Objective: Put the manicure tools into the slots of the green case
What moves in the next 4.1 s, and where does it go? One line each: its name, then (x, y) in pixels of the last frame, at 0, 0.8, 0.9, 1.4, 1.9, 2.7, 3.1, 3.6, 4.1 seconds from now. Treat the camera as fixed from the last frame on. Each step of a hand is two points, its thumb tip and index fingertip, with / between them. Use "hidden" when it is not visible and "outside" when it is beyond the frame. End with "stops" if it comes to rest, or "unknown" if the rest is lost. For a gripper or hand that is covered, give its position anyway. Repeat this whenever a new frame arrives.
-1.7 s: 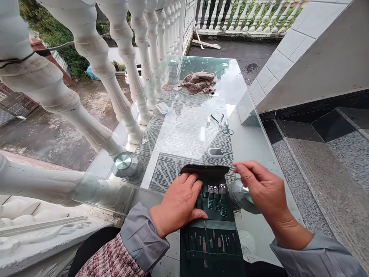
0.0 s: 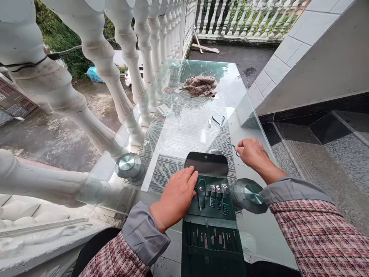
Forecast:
small green scissors: (236, 151) (247, 172) (249, 172) (262, 173) (293, 164) (212, 183) (211, 183) (208, 180) (208, 181)
right hand: (236, 148)/(237, 149) (246, 170)/(246, 174) (248, 170)/(247, 170) (263, 176)/(264, 174) (292, 165)/(301, 164) (217, 168)/(210, 170) (212, 168)/(206, 169) (213, 170)/(205, 173) (214, 173)/(206, 179)

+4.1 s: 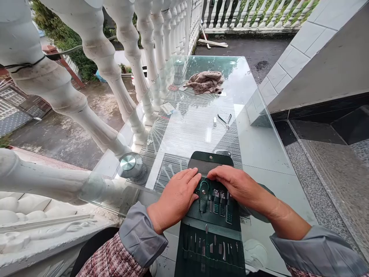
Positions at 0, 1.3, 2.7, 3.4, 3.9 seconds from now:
green manicure case: (210, 222) (209, 217) (209, 235) stops
small green scissors: (210, 185) (202, 189) hidden hidden hidden
green cuticle nippers: (225, 122) hidden (214, 211) (205, 206) (205, 202)
left hand: (195, 195)/(202, 177) (181, 183)/(194, 172) (216, 239)/(208, 185) (202, 194)/(205, 190) (204, 196)/(206, 191)

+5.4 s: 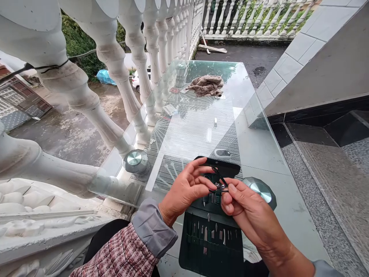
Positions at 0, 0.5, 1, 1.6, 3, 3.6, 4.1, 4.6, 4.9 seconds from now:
green cuticle nippers: (219, 179) (224, 197) (220, 194) (209, 170) (211, 188) (235, 179) (216, 190) (215, 188) (213, 185)
left hand: (216, 193)/(209, 164) (222, 213)/(220, 166) (224, 214)/(221, 178) (214, 189)/(209, 178) (227, 209)/(227, 179) (195, 166)/(196, 160) (189, 173)/(194, 167) (192, 189)/(194, 184) (191, 187)/(194, 186)
right hand: (228, 184)/(222, 183) (235, 190)/(227, 190) (227, 189)/(223, 190) (240, 181)/(234, 170) (214, 202)/(219, 184) (231, 197)/(237, 176) (224, 204)/(224, 181) (226, 197)/(227, 176) (227, 190)/(217, 179)

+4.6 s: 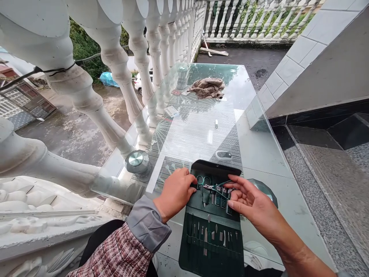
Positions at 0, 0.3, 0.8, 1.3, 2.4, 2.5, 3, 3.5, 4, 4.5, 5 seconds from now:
green cuticle nippers: (216, 189) (213, 186) (204, 184) (202, 177) (196, 182) stops
small slim nail clipper: (216, 124) (216, 124) (216, 124) (216, 124) (216, 124) (216, 124) (216, 124) (217, 127) (227, 126) (202, 200) (202, 189)
left hand: (193, 189)/(195, 185) (192, 188)/(194, 186) (193, 191)/(195, 179) (193, 191)/(197, 181) (190, 193)/(195, 181) (190, 193)/(195, 182) (189, 196)/(193, 184) (188, 194)/(190, 184) (189, 193)/(191, 180) (206, 203)/(200, 197) (200, 186)/(194, 191)
right hand: (227, 198)/(227, 177) (227, 191)/(218, 180) (225, 184)/(214, 184) (223, 175)/(214, 181) (217, 168)/(206, 171) (215, 171)/(204, 176) (221, 135)/(221, 133) (223, 129)/(221, 129) (230, 133)/(228, 131) (204, 197)/(208, 207) (212, 186)/(208, 187)

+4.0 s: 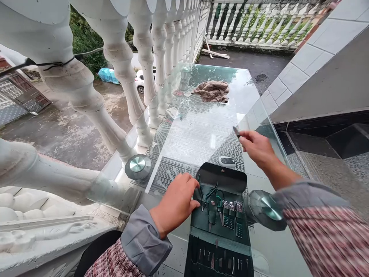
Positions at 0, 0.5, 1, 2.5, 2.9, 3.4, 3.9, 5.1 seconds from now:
green manicure case: (221, 229) (220, 238) (220, 238) (219, 236) (219, 235) (221, 239) stops
small slim nail clipper: (237, 133) (219, 223) (217, 208) (198, 186) (200, 189) (205, 188) (200, 199) (202, 191)
left hand: (196, 206)/(198, 192) (221, 224)/(212, 215) (211, 201)/(204, 206) (198, 219)/(194, 197) (199, 220)/(195, 195) (201, 206)/(200, 189) (206, 194)/(196, 195) (197, 223)/(199, 188)
right hand: (239, 141)/(236, 138) (218, 216)/(220, 226) (228, 204)/(219, 202) (202, 186)/(193, 181) (205, 188)/(198, 184) (207, 187)/(208, 186) (201, 198)/(201, 198) (205, 179)/(205, 187)

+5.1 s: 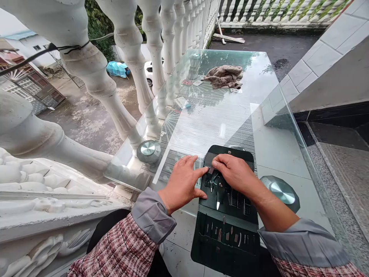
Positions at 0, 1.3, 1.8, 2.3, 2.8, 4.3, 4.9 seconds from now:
green manicure case: (227, 211) (227, 211) (231, 213) (230, 214) (232, 213) (237, 215) (236, 218)
small slim nail clipper: (210, 172) (208, 177) (211, 179) (213, 179) (216, 179) hidden hidden
left hand: (205, 201)/(207, 170) (205, 201)/(203, 167) (206, 200)/(210, 172) (206, 196)/(216, 182) (213, 176)/(209, 177) (210, 186)/(220, 171) (216, 197)/(221, 180)
right hand: (214, 161)/(214, 169) (227, 154)/(219, 154) (220, 173)/(215, 173) (222, 168)/(211, 164) (218, 166)/(213, 170) (245, 176)/(231, 170) (235, 181)/(228, 183)

